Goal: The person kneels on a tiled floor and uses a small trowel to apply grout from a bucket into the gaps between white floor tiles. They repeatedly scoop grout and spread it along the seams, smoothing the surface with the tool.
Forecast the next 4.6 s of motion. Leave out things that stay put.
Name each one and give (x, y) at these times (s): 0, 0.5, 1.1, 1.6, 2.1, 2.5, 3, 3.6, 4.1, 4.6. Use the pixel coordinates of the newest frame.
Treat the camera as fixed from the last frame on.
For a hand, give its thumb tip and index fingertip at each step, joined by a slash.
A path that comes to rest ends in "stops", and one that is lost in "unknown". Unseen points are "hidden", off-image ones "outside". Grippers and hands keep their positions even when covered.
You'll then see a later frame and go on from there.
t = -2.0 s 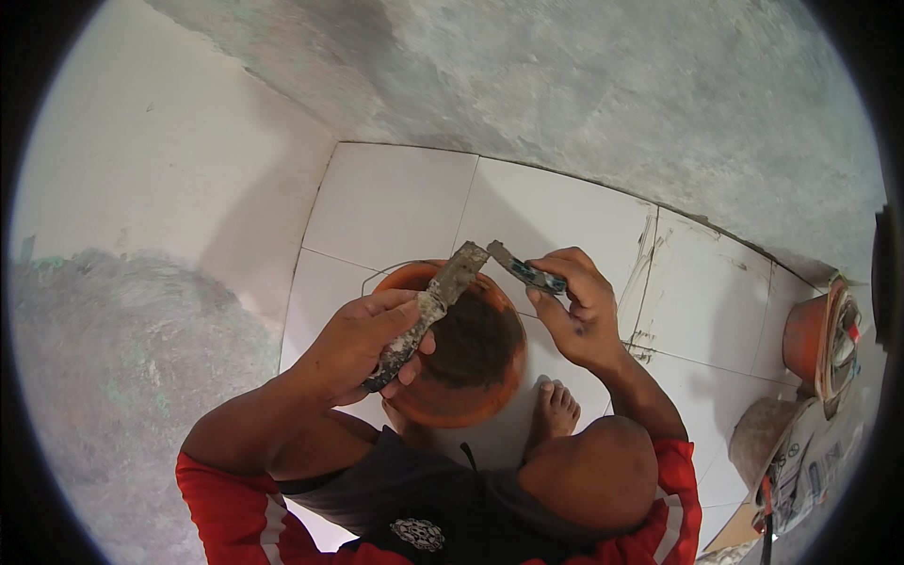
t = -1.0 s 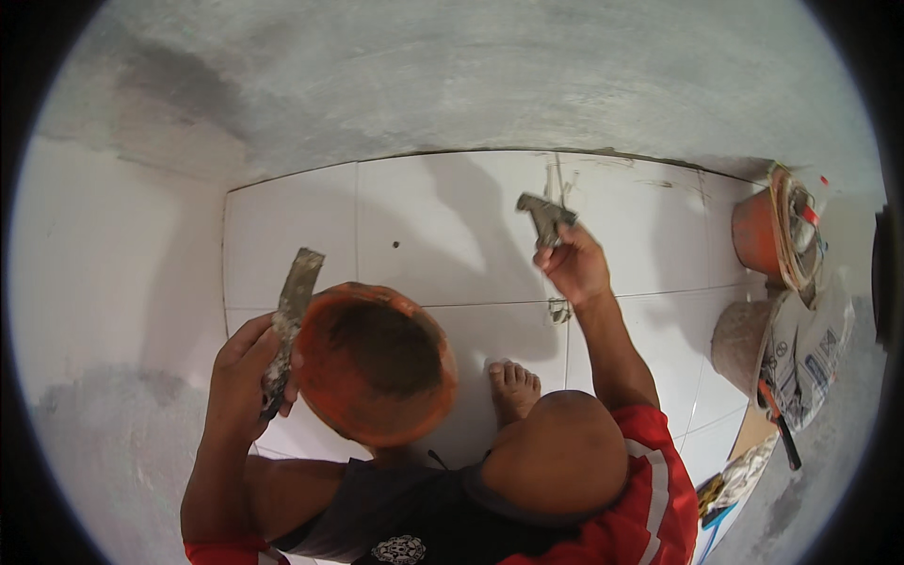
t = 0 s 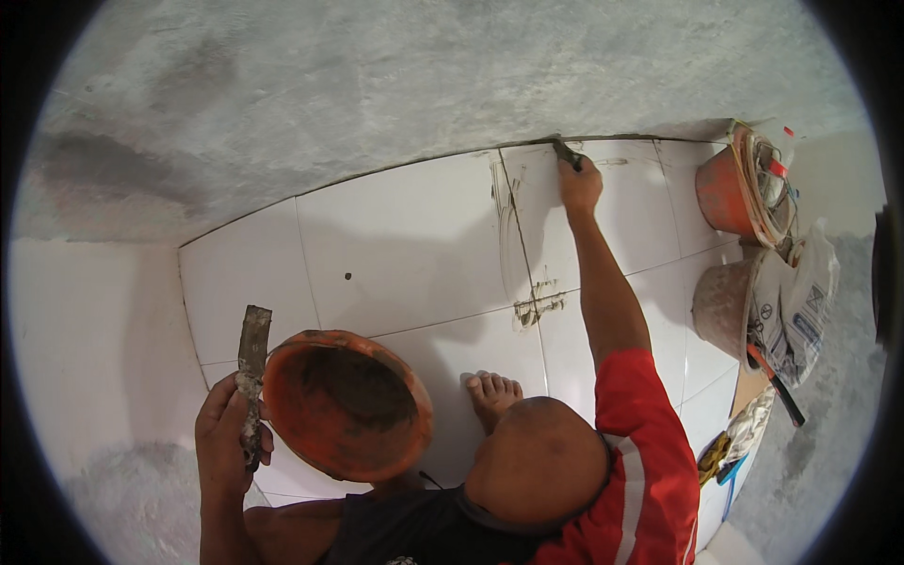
long narrow putty knife with crusted handle: (250, 383) (245, 387) (244, 384) (239, 388) (242, 366) (253, 359) (278, 407) (264, 409) (233, 396) (240, 390)
small scraper trowel with dark teal handle: (568, 154) (545, 154) (500, 156) (593, 152) (505, 168) (550, 157) (335, 300) (326, 325) (422, 262) (433, 170)
left hand: (237, 390)/(249, 377) (233, 394)/(244, 380) (233, 393)/(242, 377) (226, 393)/(235, 380) (230, 373)/(240, 357) (241, 363)/(251, 352) (261, 416)/(280, 402) (251, 423)/(270, 404) (223, 403)/(238, 388) (227, 398)/(241, 384)
right hand: (560, 162)/(565, 161) (538, 161)/(546, 160) (492, 161)/(501, 162) (585, 152)/(590, 160) (506, 176)/(508, 172) (543, 164)/(552, 166) (352, 321)/(337, 292) (351, 344)/(328, 325) (428, 278)/(424, 271) (430, 178)/(436, 176)

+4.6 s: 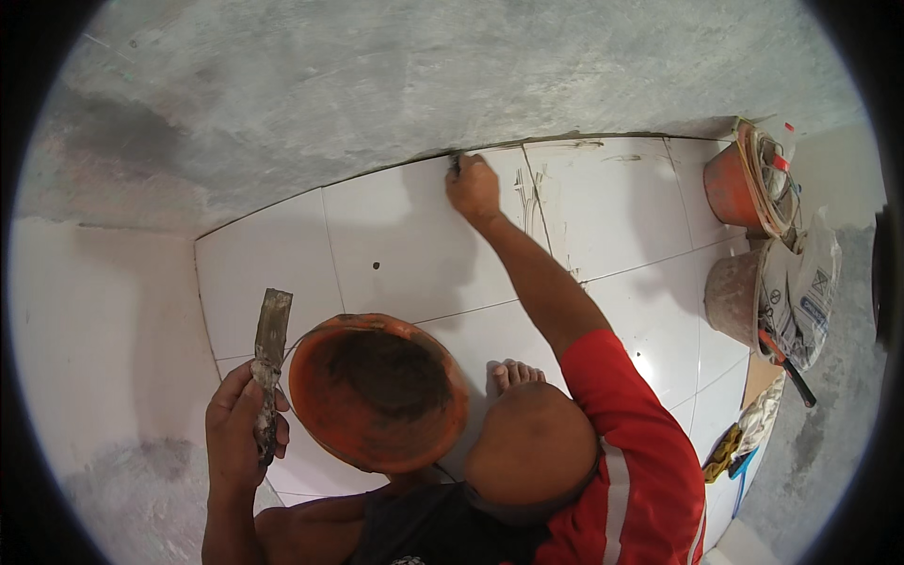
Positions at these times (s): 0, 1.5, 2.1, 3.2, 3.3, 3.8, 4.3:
long narrow putty knife with crusted handle: (267, 371) (247, 364) (249, 359) (244, 339) (233, 341) (237, 335) (234, 334)
small scraper trowel with dark teal handle: (458, 164) (546, 310) (523, 147) (571, 330) (644, 352) (581, 295) (636, 209)
left hand: (253, 378)/(267, 366) (238, 374)/(247, 354) (243, 365)/(248, 350) (240, 346)/(246, 333) (227, 344)/(235, 334) (229, 341)/(240, 329) (227, 335)/(234, 327)
right hand: (455, 171)/(460, 169) (557, 332)/(551, 318) (537, 153)/(529, 141) (575, 349)/(580, 335) (639, 358)/(644, 351) (583, 304)/(586, 295) (630, 217)/(633, 212)

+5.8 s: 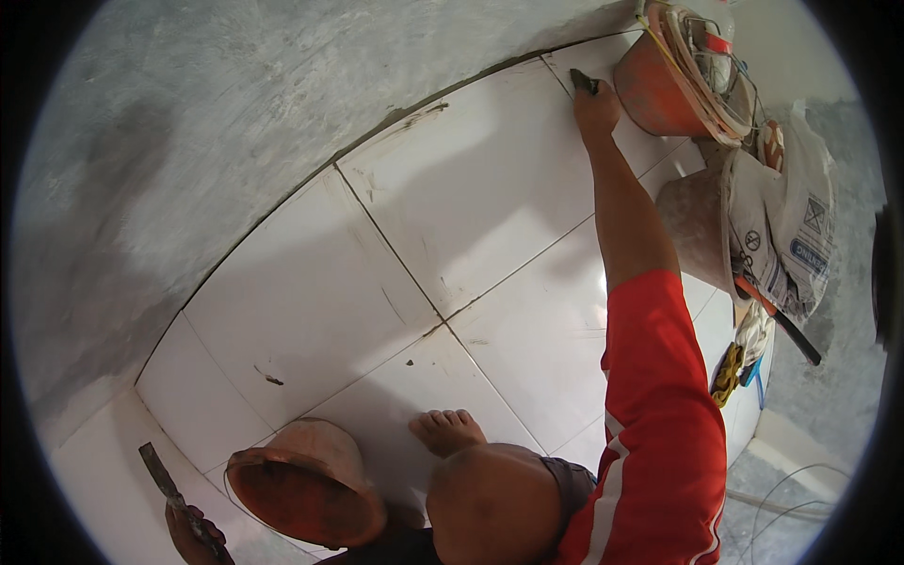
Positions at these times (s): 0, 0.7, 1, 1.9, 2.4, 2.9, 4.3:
long narrow putty knife with crusted handle: (178, 501) (170, 500) (173, 513) (180, 527) (187, 528) (182, 504) (233, 494)
small scraper trowel with dark teal handle: (583, 82) (438, 119) (352, 169) (467, 364) (347, 211) (470, 350) (249, 454)
left hand: (185, 509)/(194, 509) (182, 509)/(189, 507) (174, 522)/(174, 508) (180, 534)/(177, 516) (186, 535)/(182, 518) (187, 510)/(185, 496) (231, 507)/(245, 489)
right hand: (584, 85)/(590, 84) (442, 127)/(447, 119) (366, 175)/(365, 166) (486, 357)/(469, 357) (374, 214)/(358, 213) (478, 370)/(470, 358) (279, 461)/(242, 462)

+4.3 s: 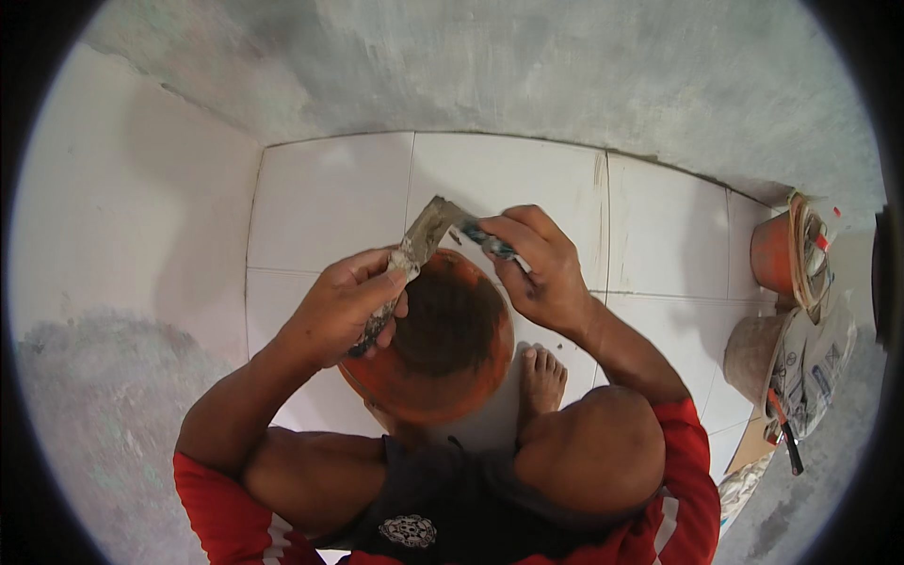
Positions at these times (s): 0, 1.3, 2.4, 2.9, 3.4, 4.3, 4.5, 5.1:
long narrow putty knife with crusted handle: (404, 264) hidden (394, 282) (410, 280) (355, 238) (343, 235) (337, 252) (206, 488)
small scraper trowel with dark teal handle: (487, 240) (462, 264) (483, 280) (486, 266) (548, 278) (592, 288) (595, 285) (480, 212)
orange bucket of grout: (429, 339) (429, 339) (429, 339) (429, 339) (425, 324) (417, 325) (420, 327) (289, 468)
left hand: (398, 270)/(410, 274) (442, 341)/(437, 346) (388, 293)/(396, 298) (407, 296)/(411, 298) (362, 266)/(355, 254) (358, 277)/(337, 257) (353, 287)/(338, 273) (236, 494)/(226, 495)
right hand: (499, 268)/(482, 238) (466, 281)/(464, 256) (496, 294)/(484, 270) (492, 281)/(485, 256) (558, 294)/(553, 276) (595, 303)/(599, 288) (596, 299)/(599, 284) (487, 217)/(481, 200)

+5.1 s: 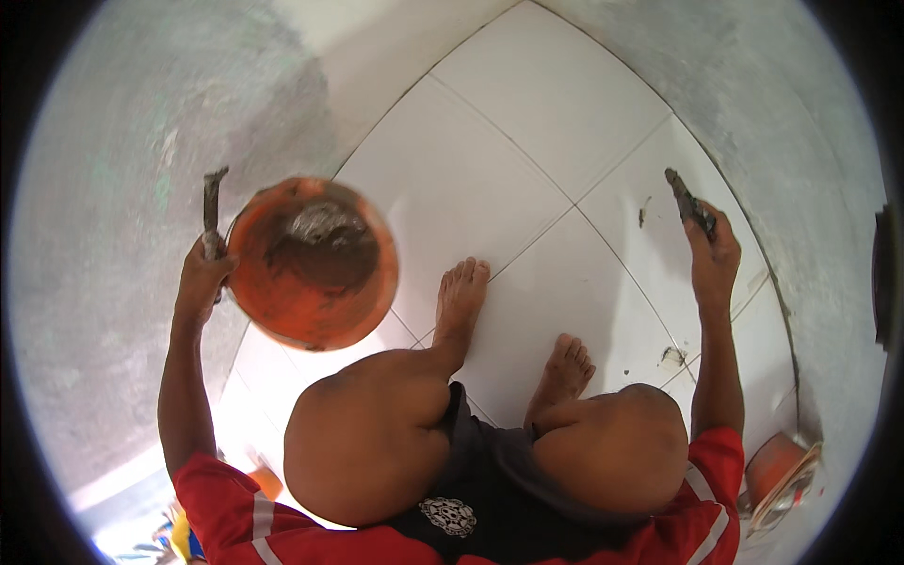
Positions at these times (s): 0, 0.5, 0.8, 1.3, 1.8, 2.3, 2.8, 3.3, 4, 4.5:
long narrow putty knife with crusted handle: (212, 236) (258, 356) (233, 267) (594, 122) (537, 215) (559, 205) (673, 133) (709, 159) (709, 131) (699, 115)
small scraper trowel with dark teal handle: (689, 205) (677, 181) (680, 208) (684, 349) (678, 356) (660, 336) (710, 352) (649, 321) (647, 223) (633, 271)
orange bucket of grout: (312, 263) (280, 382) hidden hidden hidden hidden hidden hidden hidden hidden
left hand: (239, 259)/(227, 254) (263, 375)/(258, 366) (240, 289)/(241, 274) (577, 124)/(557, 128) (531, 223)/(512, 230) (557, 213)/(537, 218) (677, 148)/(649, 147) (709, 172)/(684, 173) (708, 143)/(688, 148) (700, 130)/(680, 136)
right hand: (692, 214)/(697, 197) (683, 196)/(679, 177) (688, 219)/(684, 206) (682, 364)/(692, 350) (665, 365)/(680, 354) (656, 349)/(672, 335) (704, 365)/(710, 354) (643, 341)/(657, 328) (645, 242)/(655, 229) (629, 302)/(633, 280)

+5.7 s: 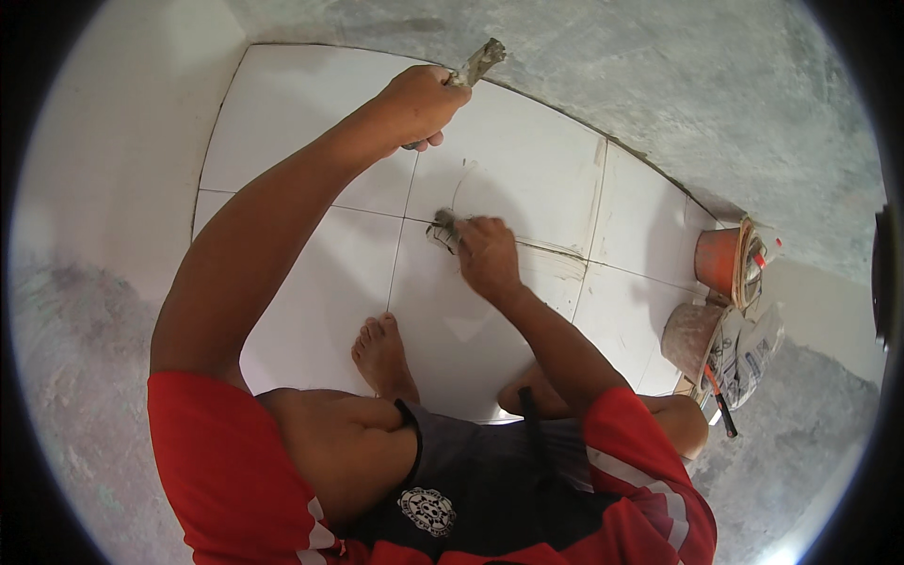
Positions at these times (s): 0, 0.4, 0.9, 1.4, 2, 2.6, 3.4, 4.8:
long narrow putty knife with crusted handle: (460, 79) (458, 74) (450, 73) (448, 76) (438, 69) (452, 70) (443, 66) (362, 242)
small scraper trowel with dark teal handle: (451, 226) (432, 214) (431, 213) (546, 254) (500, 244) (359, 230) (418, 234) (398, 223)
left hand: (470, 93)/(454, 110) (465, 90)/(449, 104) (461, 86)/(443, 102) (454, 87)/(439, 102) (445, 80)/(430, 96) (460, 77)/(446, 92) (451, 76)/(435, 89) (354, 240)/(374, 247)
right hand: (464, 244)/(458, 225) (442, 245)/(431, 225) (452, 223)/(442, 208) (541, 262)/(549, 251) (495, 256)/(504, 239) (366, 248)/(364, 229) (421, 256)/(425, 236) (418, 247)/(400, 221)

